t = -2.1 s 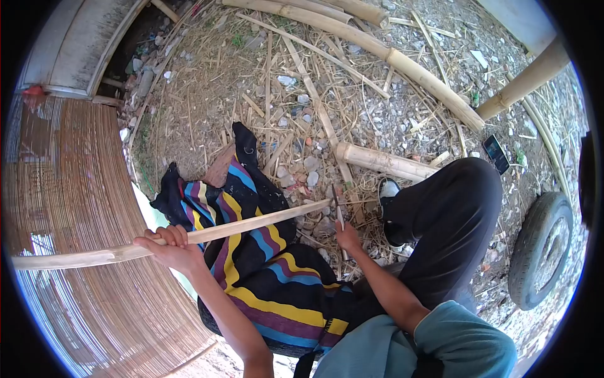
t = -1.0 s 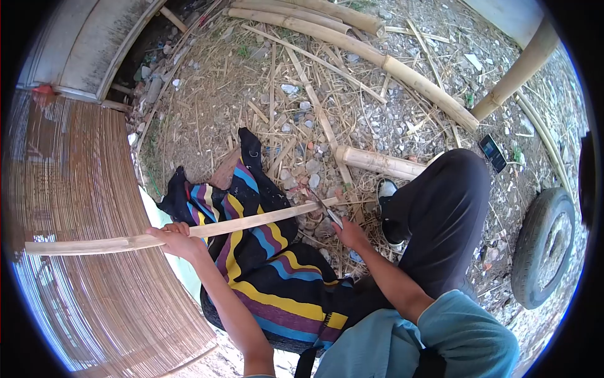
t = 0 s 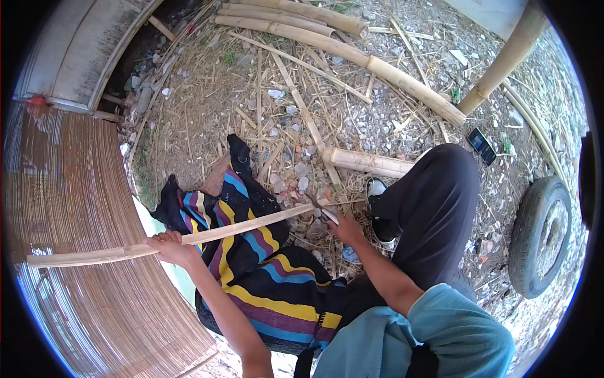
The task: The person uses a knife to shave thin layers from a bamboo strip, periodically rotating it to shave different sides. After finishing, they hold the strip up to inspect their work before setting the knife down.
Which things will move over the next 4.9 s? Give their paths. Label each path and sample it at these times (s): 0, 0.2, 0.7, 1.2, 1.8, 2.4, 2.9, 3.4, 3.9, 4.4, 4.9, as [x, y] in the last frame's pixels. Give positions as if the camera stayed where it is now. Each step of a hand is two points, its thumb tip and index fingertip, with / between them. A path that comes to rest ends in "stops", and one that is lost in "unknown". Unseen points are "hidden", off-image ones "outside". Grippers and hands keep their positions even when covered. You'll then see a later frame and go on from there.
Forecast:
knife with shiny metal handle: [323, 211] [303, 214] [319, 210] [331, 210] [335, 215] [314, 201] [308, 209] [319, 213] [295, 218] stops
right hand: [327, 218]/[336, 216] [312, 222]/[322, 218] [324, 219]/[333, 218] [336, 219]/[347, 215] [339, 224]/[350, 220] [320, 212]/[329, 211] [317, 219]/[325, 215] [329, 221]/[338, 219] [304, 228]/[313, 226] stops

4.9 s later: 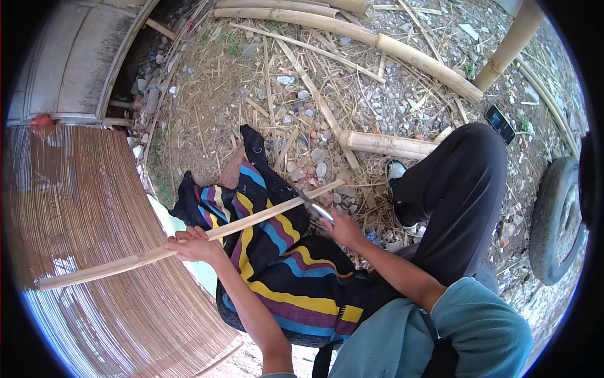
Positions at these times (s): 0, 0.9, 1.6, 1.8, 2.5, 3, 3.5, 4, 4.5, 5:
long flat bamboo strip: [208, 235] [211, 235] [211, 234] [212, 234] [211, 234] [208, 236] [207, 235] [181, 240] [164, 176] [109, 201]
knife with shiny metal handle: [314, 206] [328, 201] [326, 201] [337, 197] [353, 195] [358, 199] [345, 191] [354, 193] [349, 159] [338, 115]
left hand: [161, 240]/[178, 234] [161, 239]/[178, 234] [160, 236]/[180, 234] [160, 237]/[179, 233] [160, 237]/[180, 234] [161, 239]/[181, 235] [163, 234]/[182, 236] [166, 233]/[185, 230] [238, 188]/[242, 179] [180, 206]/[180, 192]
right hand: [324, 218]/[333, 214] [335, 212]/[343, 207] [335, 211]/[343, 209] [345, 206]/[355, 206] [359, 203]/[368, 201] [363, 208]/[374, 204] [350, 203]/[361, 200] [356, 203]/[364, 201] [349, 170]/[354, 179] [349, 137]/[354, 147]

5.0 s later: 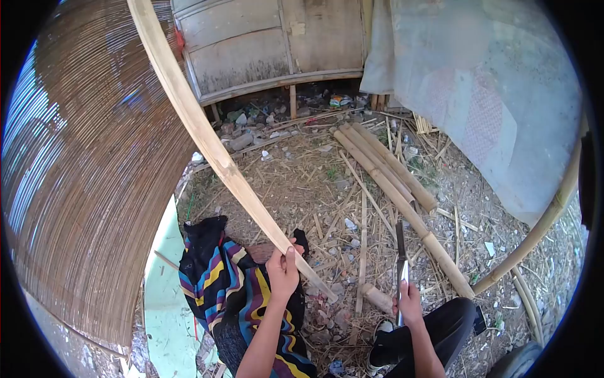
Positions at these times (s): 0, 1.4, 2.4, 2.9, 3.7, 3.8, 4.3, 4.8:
long flat bamboo strip: [236, 184] [260, 225] [284, 256] [281, 252] [269, 238] [274, 239] [271, 246] [257, 252]
knife with shiny metal handle: [403, 265] [425, 259] [417, 260] [392, 267] [351, 269] [352, 270] [351, 271] [332, 290]
left hand: [292, 246]/[296, 239] [285, 254]/[291, 240] [306, 278]/[302, 263] [317, 282]/[316, 266] [295, 243]/[295, 225] [297, 243]/[309, 229] [298, 238]/[310, 244] [243, 234]/[254, 240]
right hand: [402, 278]/[398, 286] [422, 272]/[413, 281] [415, 272]/[405, 282] [373, 288]/[383, 284] [338, 299]/[347, 288] [338, 300]/[347, 289] [338, 297]/[346, 292] [338, 305]/[339, 309]

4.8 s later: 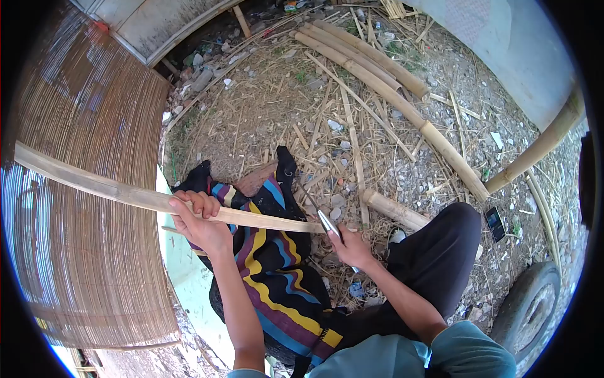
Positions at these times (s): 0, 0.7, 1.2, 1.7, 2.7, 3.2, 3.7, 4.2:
long flat bamboo strip: [193, 209] [203, 221] [210, 220] [218, 213] [211, 222] [215, 218] [223, 213] [234, 209]
knife with shiny metal handle: [320, 214] [304, 237] [322, 239] [344, 240] [332, 243] [328, 235] [310, 236] [350, 239]
left hand: [170, 196]/[187, 196] [166, 213]/[192, 210] [164, 212]/[190, 209] [169, 195]/[186, 201] [163, 200]/[179, 208] [167, 199]/[183, 205] [174, 191]/[183, 194] [179, 184]/[188, 187]
right hand: [330, 231]/[334, 233] [312, 256]/[320, 253] [327, 258]/[333, 256] [343, 254]/[348, 258] [333, 256]/[340, 258] [330, 248]/[336, 252] [317, 249]/[322, 249] [349, 247]/[352, 254]

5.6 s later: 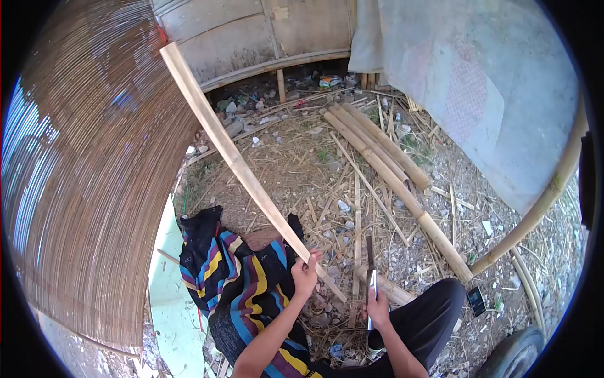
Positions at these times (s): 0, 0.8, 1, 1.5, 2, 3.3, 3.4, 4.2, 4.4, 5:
long flat bamboo strip: [250, 181] [185, 123] [179, 131] [173, 152] [199, 143] [241, 263] [243, 263] [262, 252] [261, 251] [250, 241]
knife with shiny metal handle: [372, 272] [394, 239] [387, 245] [393, 250] [402, 245] [409, 241] [409, 241] [335, 260] [331, 257] [323, 264]
left hand: [313, 253]/[315, 248] [243, 178]/[240, 172] [232, 166]/[234, 165] [201, 147]/[205, 142] [236, 148]/[235, 145] [280, 282]/[273, 268] [280, 281]/[272, 267] [310, 266]/[310, 265] [355, 281]/[356, 267] [240, 217]/[268, 218]
right hand: [371, 284]/[366, 290] [396, 256]/[386, 262] [392, 263]/[381, 270] [398, 265]/[383, 274] [406, 260]/[390, 271] [408, 257]/[394, 262] [407, 257]/[393, 262] [316, 289]/[323, 273] [310, 283]/[321, 278] [317, 286]/[325, 280]

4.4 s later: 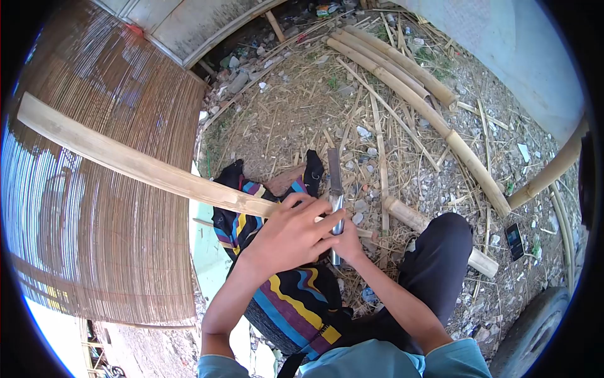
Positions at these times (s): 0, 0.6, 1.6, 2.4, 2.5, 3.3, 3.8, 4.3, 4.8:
long flat bamboo strip: [243, 203] [220, 198] [214, 217] [232, 232] [228, 231] [235, 234] [242, 229] [249, 226] [250, 225]
knife with shiny metal handle: [336, 196] [327, 204] [300, 236] [338, 240] [366, 251] [371, 243] [376, 248] [361, 242] [354, 235]
left hand: [342, 231]/[341, 212] [165, 183]/[203, 175] [152, 211]/[191, 216] [149, 225]/[181, 230] [149, 221]/[178, 225] [150, 223]/[170, 217] [152, 212]/[170, 207] [160, 194]/[178, 200] [161, 191]/[178, 200]
right hand: [316, 228]/[328, 221] [320, 232]/[333, 223] [310, 259]/[318, 259] [339, 255]/[346, 257] [363, 259]/[370, 263] [369, 251]/[373, 260] [371, 259]/[377, 264] [363, 250]/[367, 252] [359, 245]/[363, 248]

